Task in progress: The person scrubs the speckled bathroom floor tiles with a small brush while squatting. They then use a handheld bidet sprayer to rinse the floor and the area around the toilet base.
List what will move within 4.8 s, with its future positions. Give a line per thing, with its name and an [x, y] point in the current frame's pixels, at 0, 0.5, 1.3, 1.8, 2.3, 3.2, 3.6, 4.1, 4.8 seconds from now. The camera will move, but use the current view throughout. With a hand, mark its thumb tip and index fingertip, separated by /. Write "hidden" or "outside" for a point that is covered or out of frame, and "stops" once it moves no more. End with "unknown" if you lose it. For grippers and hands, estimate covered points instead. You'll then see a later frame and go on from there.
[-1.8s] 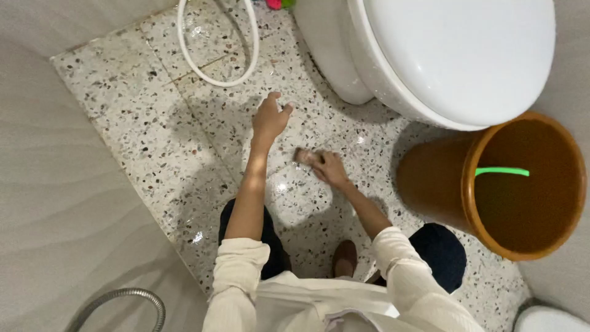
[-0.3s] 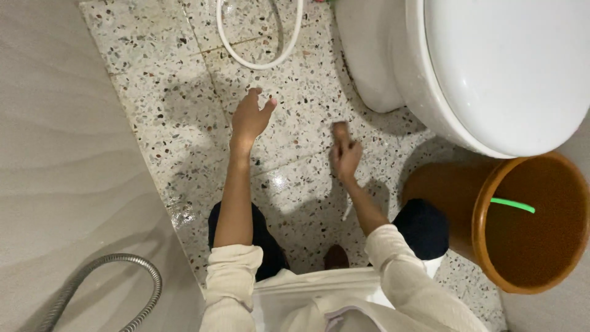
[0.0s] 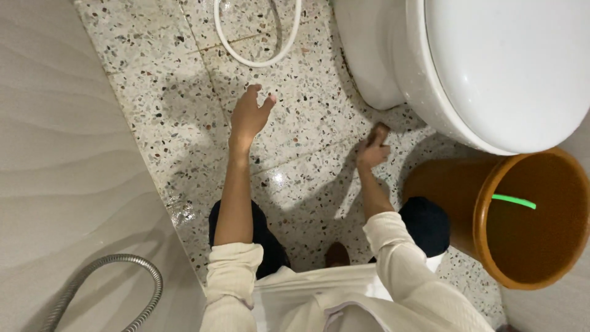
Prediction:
small wooden scrub brush: [378, 135] [298, 132] [248, 128] [235, 161] [211, 217] [239, 213] [259, 187] [284, 111] [263, 135]
left hand: [274, 96]/[258, 85] [266, 97]/[251, 86] [243, 92]/[228, 83] [219, 95]/[205, 91] [177, 153]/[160, 150] [195, 143]/[177, 137] [208, 133]/[190, 126] [207, 130]/[188, 122] [210, 126]/[192, 118]
right hand: [361, 137]/[378, 128] [297, 143]/[304, 136] [241, 138]/[244, 132] [238, 165]/[248, 164] [210, 208]/[217, 202] [244, 205]/[241, 193] [264, 176]/[266, 174] [280, 127]/[287, 119] [273, 122]/[276, 120]

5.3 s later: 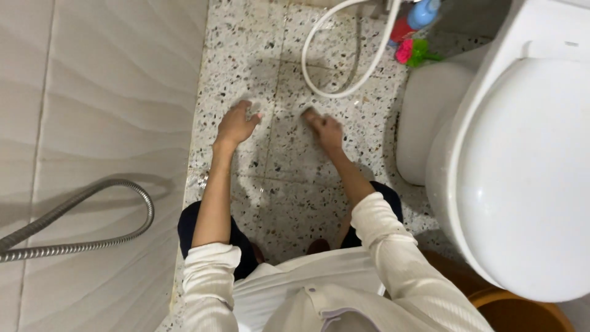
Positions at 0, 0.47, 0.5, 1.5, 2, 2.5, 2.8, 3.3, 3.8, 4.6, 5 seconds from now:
small wooden scrub brush: [313, 118] [323, 114] [324, 114] [358, 107] [384, 107] [393, 97] [327, 66] [356, 46] [347, 28] [332, 36] [336, 72]
white bidet sprayer hose: [337, 95] [337, 95] [337, 95] [337, 95] [377, 83] [307, 62] [256, 23] [256, 27] [268, 23] [300, 34] [342, 66]
left hand: [260, 116]/[248, 103] [338, 94]/[325, 77] [343, 91]/[330, 74] [358, 70]/[351, 55] [379, 85]/[378, 71] [301, 72]/[302, 73] [259, 32]/[256, 33] [256, 37]/[253, 33] [267, 42]/[264, 40] [299, 63]/[300, 61] [344, 89]/[346, 87]
right hand: [313, 134]/[305, 124] [323, 121]/[331, 114] [324, 123]/[327, 113] [363, 123]/[371, 110] [372, 123]/[385, 117] [375, 103]/[397, 91] [337, 81]/[334, 64] [334, 58]/[347, 54] [335, 46]/[350, 33] [340, 49]/[345, 38] [347, 87]/[355, 72]

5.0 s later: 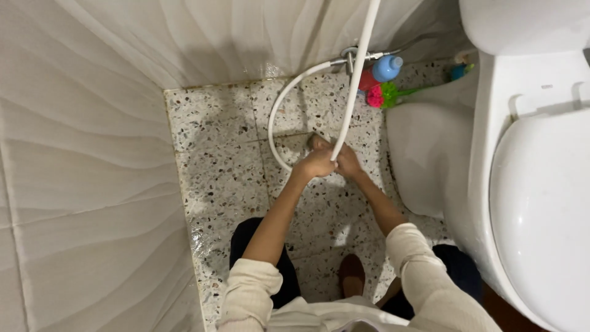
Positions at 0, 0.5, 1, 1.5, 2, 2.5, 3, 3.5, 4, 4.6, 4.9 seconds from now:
small wooden scrub brush: [317, 143] [282, 198] hidden hidden hidden [230, 126] [225, 105] [198, 140] [196, 126] [192, 111] [199, 104]
white bidet sprayer hose: [333, 159] [360, 153] [324, 184] stops
left hand: [335, 165]/[335, 160] [363, 167]/[355, 133] [273, 132]/[263, 120] [242, 131]/[231, 121] [221, 124]/[209, 115] [196, 125]/[186, 119] [176, 162]/[164, 158] [187, 156]/[174, 151] [187, 151]/[175, 147] [194, 148]/[181, 146] [193, 149]/[182, 146]
right hand: [333, 154]/[336, 138] [309, 173]/[318, 165] [265, 155]/[273, 141] [235, 156]/[243, 135] [235, 157]/[240, 153] [237, 133]/[241, 125] [224, 122]/[219, 115] [207, 143]/[203, 128] [212, 163]/[207, 154] [205, 135]/[192, 116] [208, 128]/[195, 111]

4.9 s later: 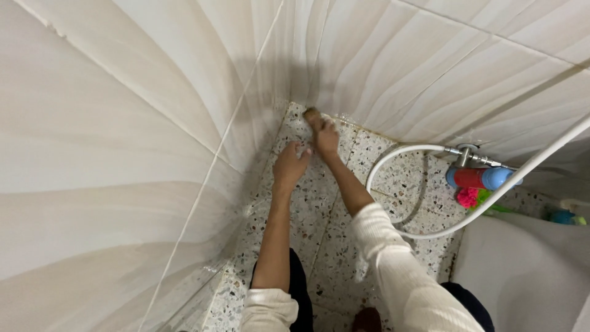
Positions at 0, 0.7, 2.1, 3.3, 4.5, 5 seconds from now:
small wooden scrub brush: [314, 119] [309, 143] hidden [335, 162] [328, 154] [330, 137]
left hand: [309, 150]/[299, 143] [308, 146]/[298, 140] [319, 152]/[309, 145] [329, 151]/[319, 143] stops
right hand: [309, 140]/[308, 122] [305, 156]/[307, 146] [313, 158]/[319, 146] [341, 170]/[340, 153] [322, 170]/[323, 160] [311, 157]/[319, 145]

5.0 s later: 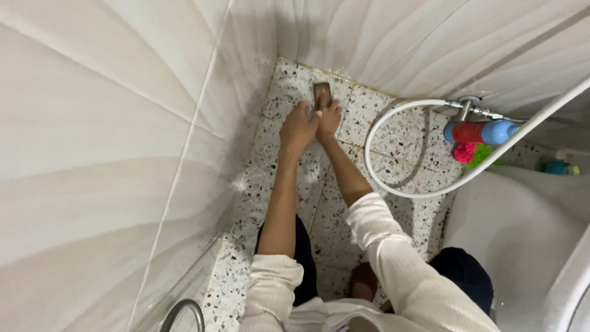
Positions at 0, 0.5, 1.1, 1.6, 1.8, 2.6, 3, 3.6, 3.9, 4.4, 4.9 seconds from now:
small wooden scrub brush: [322, 95] [327, 110] [334, 128] [348, 112] [280, 150] [305, 159] [331, 173] [370, 195] [386, 183] [334, 157] [350, 135]
white bidet sprayer hose: [420, 196] [420, 196] [420, 196] [420, 196] [420, 196] [420, 196] [420, 196] [410, 179] [383, 179] [311, 153] [316, 154]
left hand: [320, 113]/[309, 104] [316, 114]/[306, 104] [320, 116]/[308, 107] [323, 117]/[310, 108] [323, 118]/[311, 108] [319, 128]/[306, 119] [327, 151]/[324, 142] [405, 189]/[410, 168] [380, 188]/[379, 177] [311, 150]/[305, 143] [316, 154]/[311, 148]
right hand: [302, 119]/[309, 105] [301, 137]/[303, 119] [332, 146]/[334, 136] [334, 129]/[339, 112] [295, 147]/[295, 125] [311, 155]/[301, 139] [319, 149]/[322, 136] [360, 203]/[363, 190] [372, 191]/[383, 175] [338, 174]/[340, 158] [362, 139]/[362, 133]

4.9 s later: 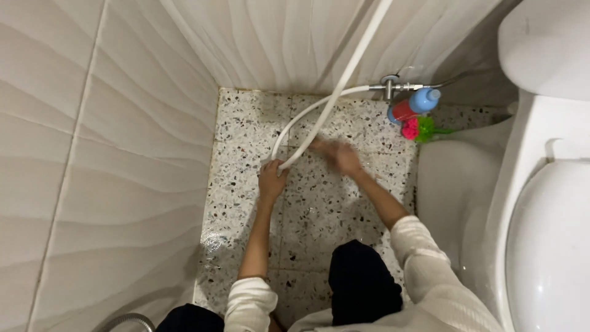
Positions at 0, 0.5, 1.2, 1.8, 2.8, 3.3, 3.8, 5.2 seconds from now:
small wooden scrub brush: [319, 146] [373, 101] [363, 136] [345, 177] [342, 133] [373, 160] [305, 200] [369, 159]
white bidet sprayer hose: [281, 167] [285, 163] [306, 164] stops
left hand: [287, 168]/[282, 164] [291, 170]/[287, 164] [291, 176]/[284, 159] [261, 199]/[251, 181] [254, 201]/[245, 185] [254, 200]/[246, 186] [254, 197]/[243, 182] [324, 169]/[315, 165]
right hand: [330, 146]/[330, 141] [356, 112]/[367, 101] [342, 155]/[346, 146] [358, 185]/[359, 174] [332, 140]/[332, 143] [371, 173]/[379, 156] [318, 204]/[311, 192] [360, 175]/[365, 158]

